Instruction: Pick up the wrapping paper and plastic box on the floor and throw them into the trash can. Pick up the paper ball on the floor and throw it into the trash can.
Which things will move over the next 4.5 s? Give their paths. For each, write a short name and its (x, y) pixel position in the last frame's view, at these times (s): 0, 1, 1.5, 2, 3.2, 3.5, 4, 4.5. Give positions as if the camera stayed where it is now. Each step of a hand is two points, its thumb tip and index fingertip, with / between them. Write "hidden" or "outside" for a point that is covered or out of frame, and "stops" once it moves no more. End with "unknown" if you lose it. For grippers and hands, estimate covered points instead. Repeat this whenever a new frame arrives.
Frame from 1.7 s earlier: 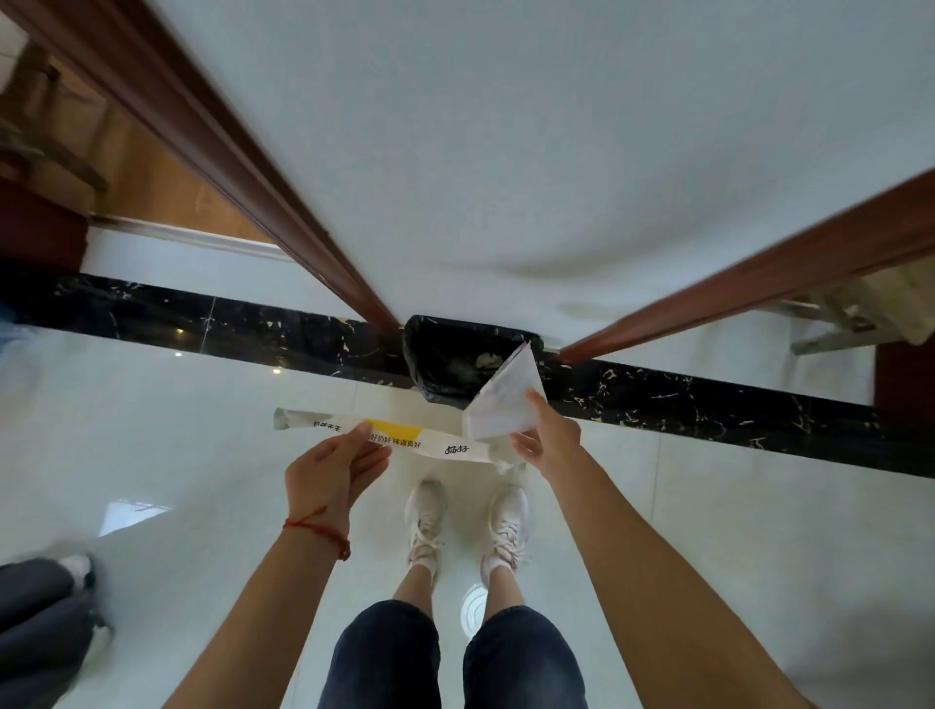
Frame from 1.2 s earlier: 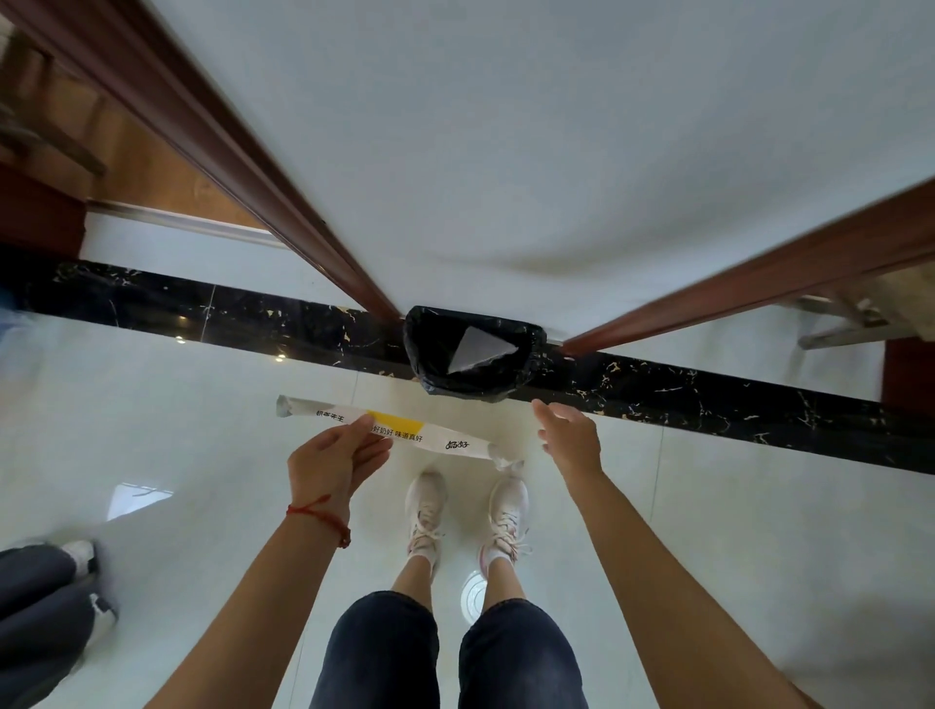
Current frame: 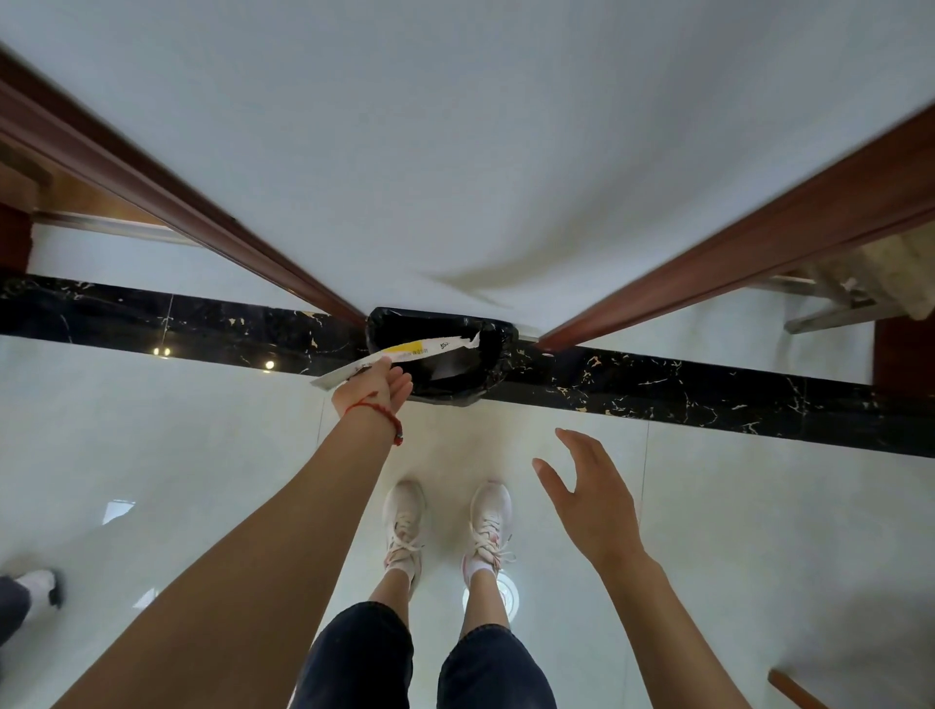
long white and yellow wrapper: (400, 352) (435, 439) (435, 439) hidden hidden hidden hidden hidden
left hand: (393, 360)/(399, 371) (402, 491)/(375, 413) (450, 464)/(433, 365) (690, 705)/(668, 478) outside outside outside unknown
right hand: (536, 456)/(555, 422) (546, 506)/(567, 428) (669, 561)/(695, 474) outside outside outside outside outside

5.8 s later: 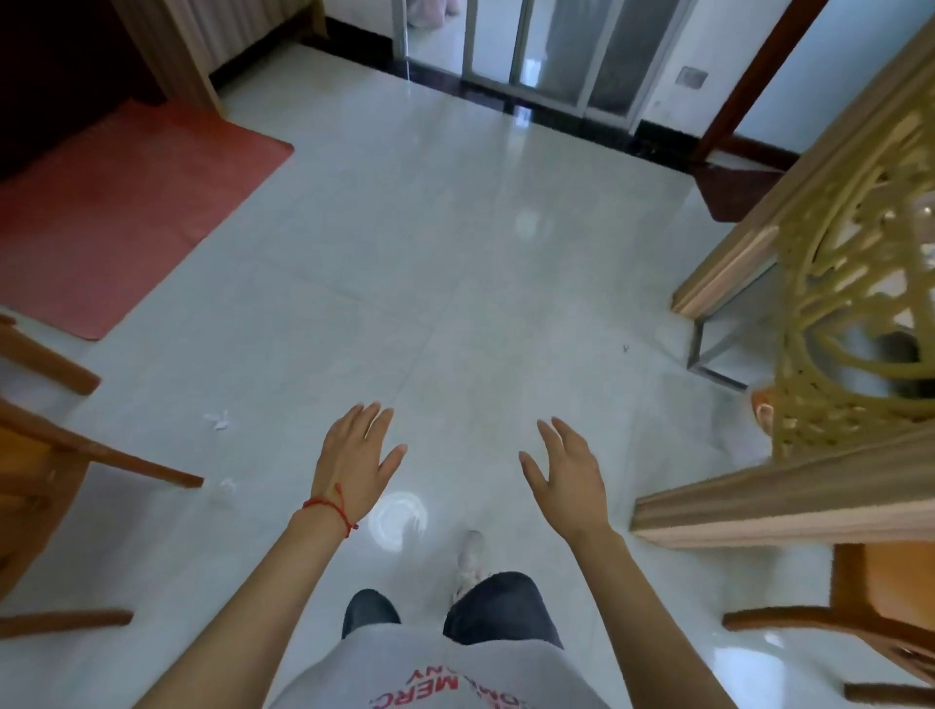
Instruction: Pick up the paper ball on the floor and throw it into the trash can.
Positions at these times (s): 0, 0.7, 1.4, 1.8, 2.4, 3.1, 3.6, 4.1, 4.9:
crumpled white paper ball: (228, 485) (228, 485) (228, 485) (228, 485) (228, 485) (228, 485) (228, 485) (222, 480) (240, 454)
left hand: (403, 443)/(383, 420) (344, 310)/(319, 301) (218, 267)/(202, 299) (204, 276)/(189, 318) (134, 326)/(112, 358) (169, 381)/(171, 409) (217, 450)/(203, 468) (231, 471)/(213, 485) (231, 456)/(231, 459)
right hand: (524, 451)/(542, 418) (443, 284)/(448, 263) (279, 214)/(266, 202) (229, 220)/(208, 217) (151, 255)/(134, 253) (169, 329)/(151, 331) (206, 385)/(189, 386) (215, 408)/(199, 410) (220, 422)/(203, 421)

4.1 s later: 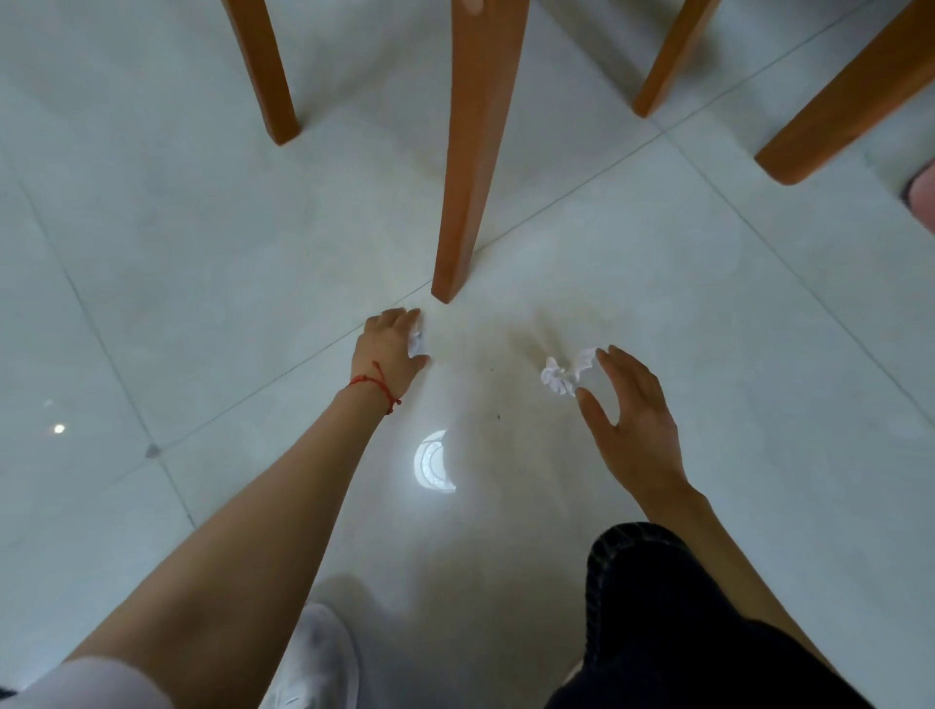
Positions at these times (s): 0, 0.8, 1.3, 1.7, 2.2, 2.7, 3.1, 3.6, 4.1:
crumpled white paper ball: (416, 338) (447, 393) (458, 386) (489, 433) (576, 649) hidden hidden hidden hidden
crumpled white paper ball: (562, 374) (561, 378) (552, 377) (617, 425) outside hidden hidden hidden hidden
left hand: (423, 360)/(415, 319) (447, 375)/(442, 371) (457, 366)/(455, 365) (491, 401)/(482, 398) (607, 527)/(560, 460) unknown
right hand: (580, 388)/(596, 349) (550, 379)/(575, 343) (545, 374)/(544, 368) (612, 414)/(614, 400) outside unknown

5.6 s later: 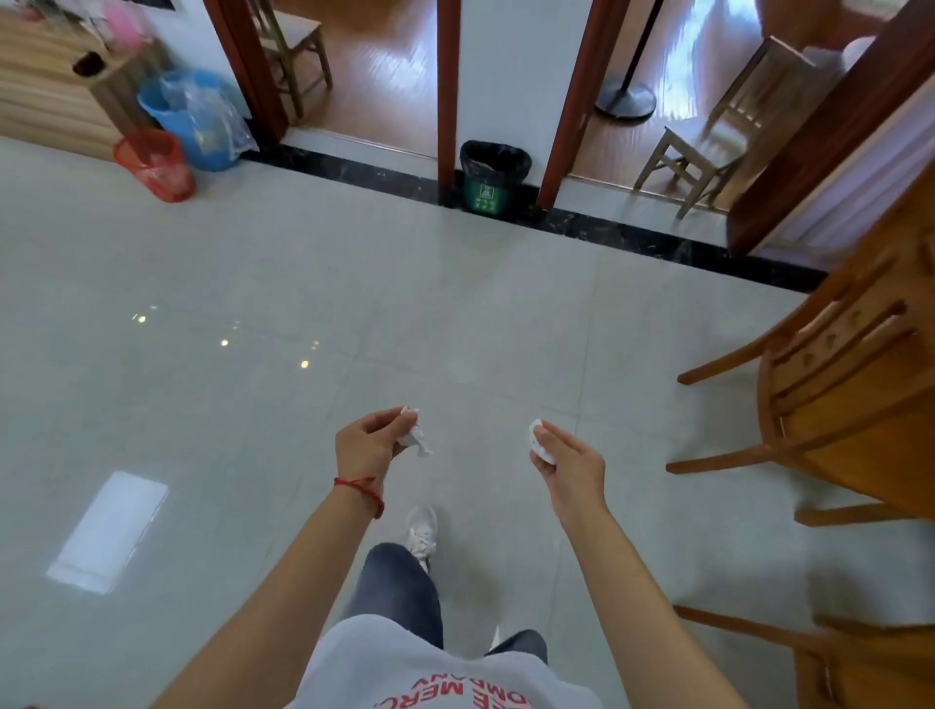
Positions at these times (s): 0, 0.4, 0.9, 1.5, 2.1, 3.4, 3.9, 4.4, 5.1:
crumpled white paper ball: (412, 433) (426, 275) (493, 151) (491, 59) (499, 29) (496, 91) (495, 86) hidden hidden
crumpled white paper ball: (541, 441) (531, 289) (572, 161) (562, 67) (558, 33) (539, 78) (531, 74) (516, 86) (502, 69)
left hand: (416, 413)/(410, 407) (430, 264)/(427, 265) (494, 146)/(489, 150) (491, 56)/(487, 63) (498, 29)/(496, 34) (492, 88)/(486, 98) (489, 83)/(485, 92) (485, 88)/(478, 94) (487, 75)/(481, 75)
right hand: (531, 427)/(533, 423) (525, 287)/(529, 288) (564, 167)/(565, 172) (557, 77)/(558, 85) (552, 46)/(552, 49) (536, 95)/(536, 96) (527, 92)/(528, 89) (512, 98)/(513, 98) (520, 82)/(524, 86)

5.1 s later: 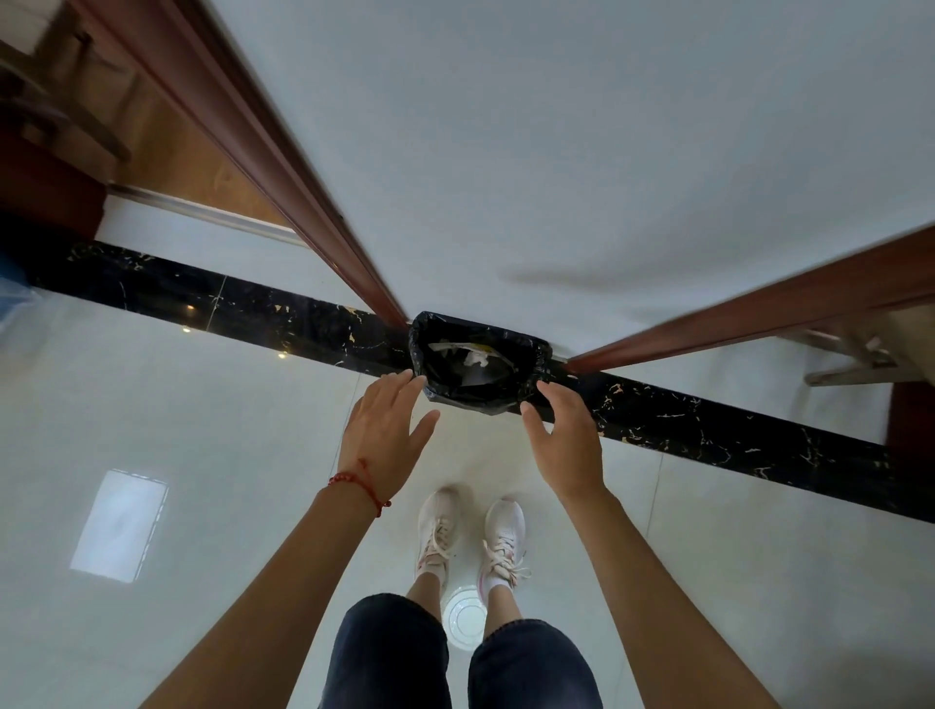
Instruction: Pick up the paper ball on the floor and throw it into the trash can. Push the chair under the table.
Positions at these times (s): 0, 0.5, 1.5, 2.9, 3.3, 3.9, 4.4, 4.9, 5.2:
left hand: (430, 410)/(417, 379) (514, 467)/(469, 394) (865, 636)/(793, 515) outside outside outside unknown
right hand: (526, 402)/(537, 381) (631, 466)/(653, 419) outside unknown

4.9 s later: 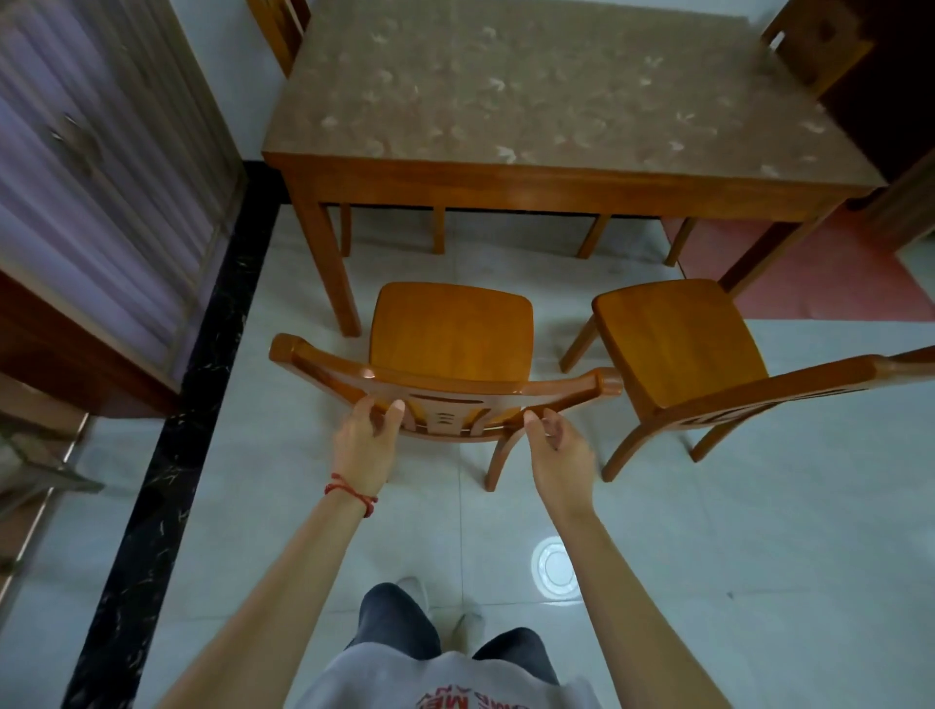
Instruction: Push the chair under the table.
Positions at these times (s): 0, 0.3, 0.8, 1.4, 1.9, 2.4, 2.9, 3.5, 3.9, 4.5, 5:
wooden dining chair: (449, 380) (450, 385) (449, 390) (452, 358) (460, 320) (463, 274) (459, 231) (466, 194) (469, 181) (469, 169) (476, 160)
left hand: (400, 399)/(387, 397) (383, 369)/(388, 390) (386, 359)/(380, 379) (406, 308)/(403, 328) (420, 262)/(418, 281) (427, 207)/(426, 226) (428, 162)/(427, 174) (434, 131)/(433, 141) (435, 130)/(436, 140) (438, 138)/(425, 153) (507, 205)/(498, 184)
right hand: (531, 410)/(532, 411) (514, 378)/(504, 398) (511, 372)/(503, 394) (528, 322)/(520, 335) (529, 273)/(522, 293) (521, 217)/(521, 239) (514, 171)/(512, 190) (515, 136)/(515, 166) (515, 133)/(517, 164) (520, 139)/(515, 162) (563, 222)/(586, 219)

